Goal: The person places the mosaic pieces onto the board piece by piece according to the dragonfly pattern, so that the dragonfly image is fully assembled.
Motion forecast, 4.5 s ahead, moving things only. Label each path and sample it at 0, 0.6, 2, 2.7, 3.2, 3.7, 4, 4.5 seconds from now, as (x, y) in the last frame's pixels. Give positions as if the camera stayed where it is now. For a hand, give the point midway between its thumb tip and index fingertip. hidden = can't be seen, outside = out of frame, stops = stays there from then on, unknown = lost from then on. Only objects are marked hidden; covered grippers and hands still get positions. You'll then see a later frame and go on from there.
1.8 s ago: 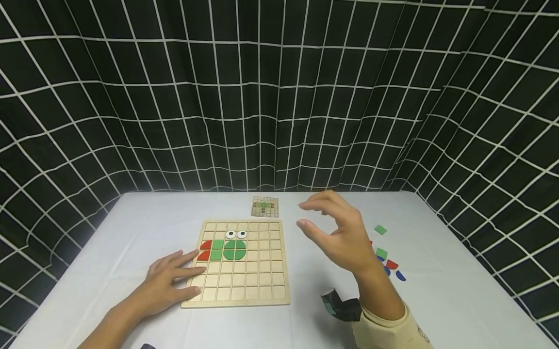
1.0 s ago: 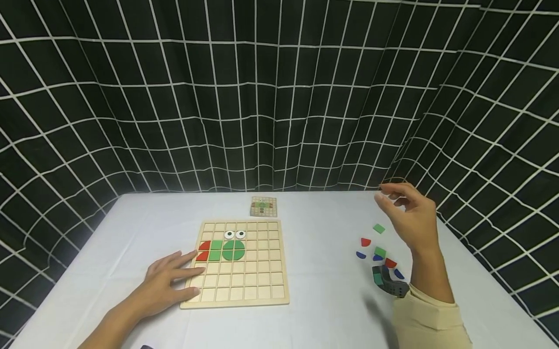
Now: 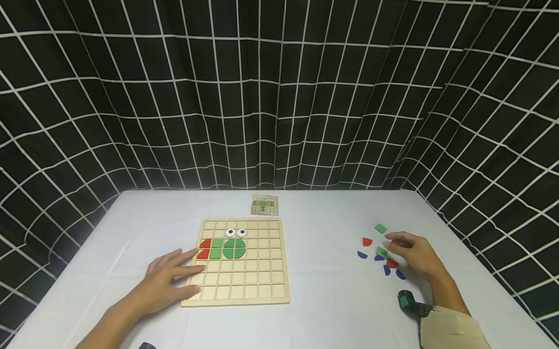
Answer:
green square tile: (382, 251) (381, 249) (383, 225) (355, 218) (309, 216) (280, 215) (264, 219) (255, 228)
right hand: (391, 241) (389, 249) (392, 228) (362, 220) (317, 219) (286, 219) (272, 221) (262, 229)

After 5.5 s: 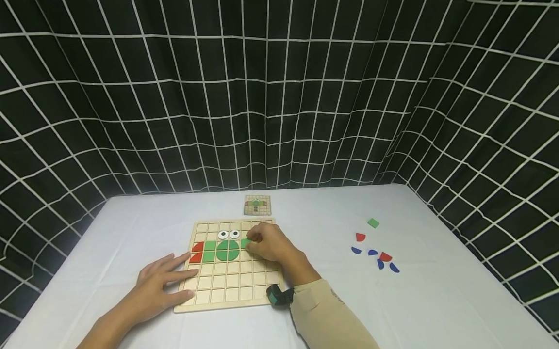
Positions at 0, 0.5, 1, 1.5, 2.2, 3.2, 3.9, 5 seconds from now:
green square tile: (373, 223) (373, 223) (373, 223) (373, 223) (373, 223) (373, 223) (374, 221) (366, 188)
right hand: (251, 242) (253, 223) (292, 202) (345, 196) (386, 186) (383, 218) (382, 223) (375, 191)

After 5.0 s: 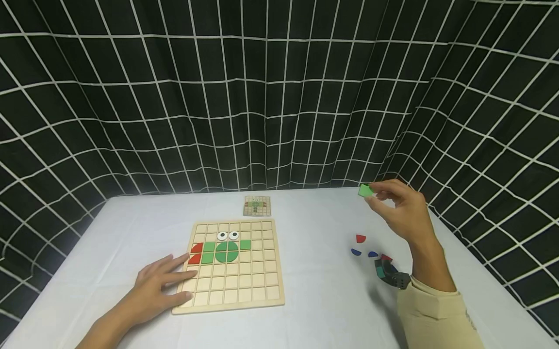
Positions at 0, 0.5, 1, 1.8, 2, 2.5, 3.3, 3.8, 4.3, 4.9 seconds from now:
green square tile: (366, 191) (334, 197) (286, 209) (250, 234) (247, 239) (244, 252) stops
right hand: (375, 193) (342, 202) (293, 211) (257, 234) (252, 241) (249, 252) (249, 252) (255, 237) (293, 227) (350, 210)

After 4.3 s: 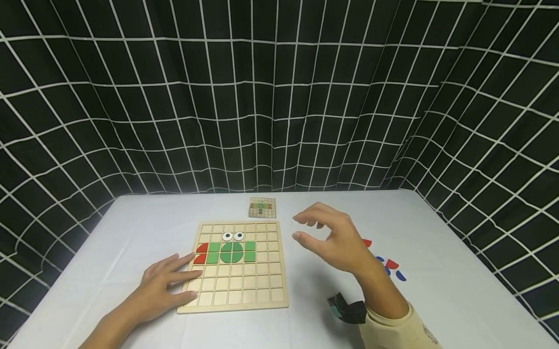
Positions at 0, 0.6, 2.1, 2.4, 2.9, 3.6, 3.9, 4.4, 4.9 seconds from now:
red quarter-circle tile: (367, 242) (367, 242) (364, 241) (364, 240) (367, 240) (361, 229) (354, 225) (336, 223) (307, 219)
right hand: (299, 230) (356, 213) (369, 241) (370, 241) (369, 244) (363, 228) (354, 224) (334, 222) (304, 218)

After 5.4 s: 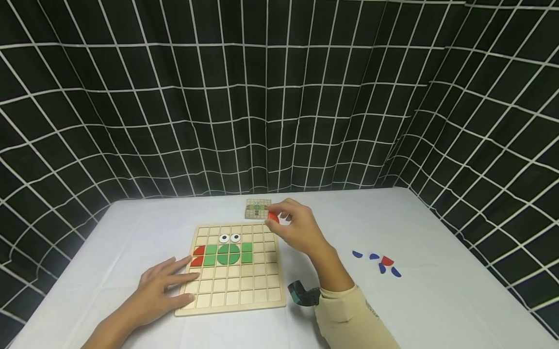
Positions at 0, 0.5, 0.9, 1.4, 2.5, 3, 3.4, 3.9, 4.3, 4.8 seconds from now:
red quarter-circle tile: (273, 218) (264, 224) (261, 233) (259, 243) (258, 247) stops
right hand: (272, 217) (263, 223) (260, 233) (258, 243) (263, 234) (284, 221) (318, 221) (367, 220) (383, 230) (389, 251)

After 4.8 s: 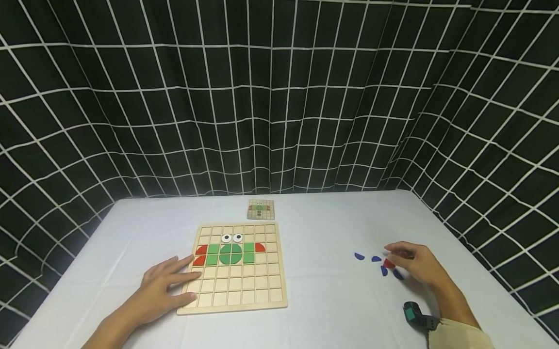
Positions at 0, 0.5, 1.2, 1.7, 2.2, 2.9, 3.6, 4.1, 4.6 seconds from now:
red quarter-circle tile: (389, 264) (386, 259) (386, 254) (389, 251) (384, 235) (356, 228) (311, 220) (280, 224) (267, 234)
right hand: (391, 253) (397, 260) (391, 257) (390, 252) (385, 236) (356, 228) (310, 219) (279, 224) (266, 234)

